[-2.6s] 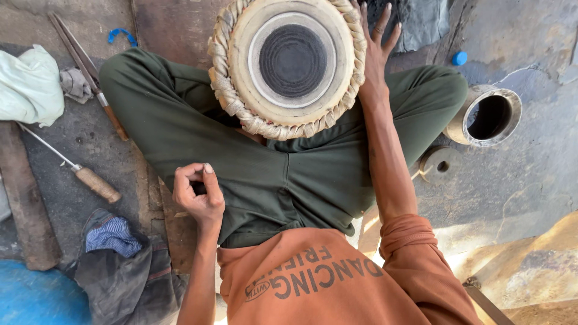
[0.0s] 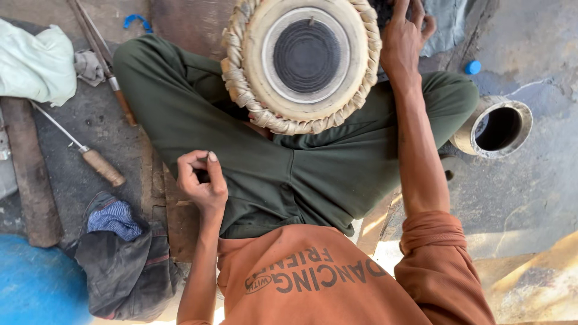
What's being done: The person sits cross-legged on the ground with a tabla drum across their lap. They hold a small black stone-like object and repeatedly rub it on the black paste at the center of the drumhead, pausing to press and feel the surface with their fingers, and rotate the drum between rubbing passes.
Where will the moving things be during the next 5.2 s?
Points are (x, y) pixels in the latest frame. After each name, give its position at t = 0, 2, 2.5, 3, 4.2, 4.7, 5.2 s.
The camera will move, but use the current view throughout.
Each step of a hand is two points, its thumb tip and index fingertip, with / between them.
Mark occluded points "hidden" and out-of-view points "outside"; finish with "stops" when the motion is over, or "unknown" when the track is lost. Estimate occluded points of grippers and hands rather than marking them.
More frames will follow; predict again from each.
tabla drum: (303, 59) (303, 59) (303, 59) (303, 59) (326, 87) (334, 92) (337, 91)
smooth black stone: (201, 176) (207, 176) (204, 176) (237, 190) (288, 181) stops
left hand: (211, 154)/(207, 155) (216, 152)/(211, 154) (213, 154)/(210, 157) (249, 172)/(246, 174) (332, 27)/outside (332, 48)/(329, 0) (333, 50)/(330, 0)

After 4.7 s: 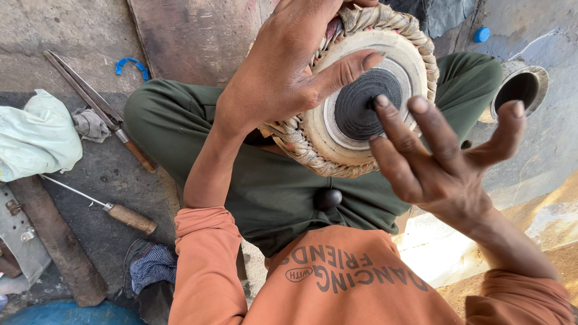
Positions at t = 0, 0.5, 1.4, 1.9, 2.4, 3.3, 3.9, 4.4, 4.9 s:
tabla drum: (358, 99) (360, 96) (346, 93) (332, 102) (347, 109) (351, 106) (356, 105) stops
left hand: (361, 65)/(353, 16) (362, 65)/(353, 14) (352, 61)/(348, 6) (344, 48)/(335, 30) (364, 28)/(358, 11) (367, 22)/(361, 17) (383, 16)/(371, 10) (380, 17)/(370, 11) unknown
right hand: (382, 140)/(383, 143) (425, 118)/(428, 116) (423, 32)/(444, 4) (395, 11)/outside (436, 12)/outside (390, 140)/(380, 116) (401, 146)/(384, 128) (402, 145)/(385, 125) (395, 135)/(384, 127)

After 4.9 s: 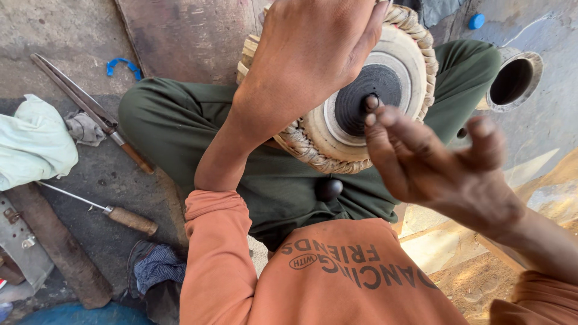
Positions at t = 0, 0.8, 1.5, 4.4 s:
right hand: (393, 128)/(382, 120) (406, 130)/(389, 109) (398, 132)/(379, 115) (392, 138)/(376, 122)

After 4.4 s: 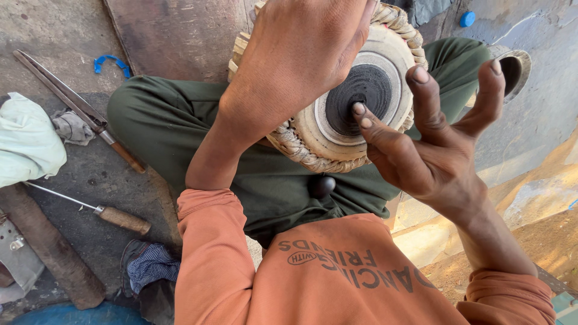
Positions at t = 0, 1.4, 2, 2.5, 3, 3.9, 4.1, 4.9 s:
right hand: (384, 136)/(368, 120) (389, 131)/(375, 112) (387, 131)/(383, 110) (428, 89)/(456, 72) (388, 138)/(387, 128) (387, 127)/(375, 115) (401, 118)/(389, 119) (393, 121)/(385, 103)

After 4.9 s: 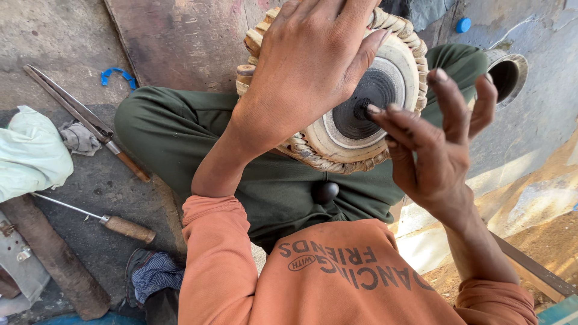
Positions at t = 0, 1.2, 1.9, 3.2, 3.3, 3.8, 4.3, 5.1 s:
left hand: (376, 32)/(368, 3) (363, 39)/(347, 13) (364, 35)/(350, 16) (360, 38)/(349, 7) (360, 38)/(352, 7) (362, 36)/(354, 6) (366, 34)/outside (349, 27)/outside
right hand: (394, 126)/(386, 108) (373, 139)/(358, 118) (384, 137)/(361, 113) (381, 130)/(362, 107) (378, 133)/(362, 111) (382, 134)/(367, 114) (377, 128)/(375, 108) (379, 107)/(381, 95)

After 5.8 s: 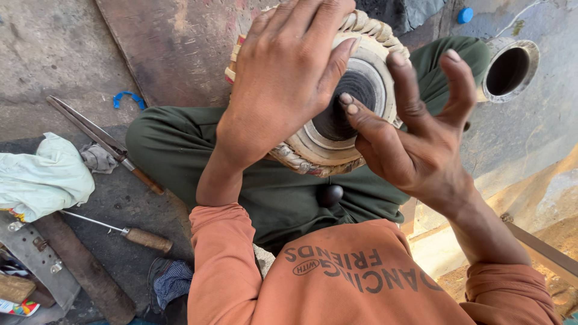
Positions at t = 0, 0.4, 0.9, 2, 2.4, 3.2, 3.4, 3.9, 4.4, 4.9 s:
left hand: (342, 44)/(343, 11) (344, 43)/(341, 14) (340, 42)/(340, 13) (349, 36)/(343, 10) (350, 34)/(345, 9) (350, 32)/(342, 5) (350, 33)/(343, 3) (348, 34)/(339, 11) (348, 32)/(341, 5) (352, 30)/(343, 4)
right hand: (372, 125)/(353, 110) (360, 133)/(349, 118) (372, 123)/(372, 112) (384, 128)/(377, 116) (377, 131)/(358, 118) (377, 131)/(363, 116) (373, 130)/(356, 115) (372, 130)/(358, 116) (373, 126)/(363, 111) (378, 121)/(371, 101)

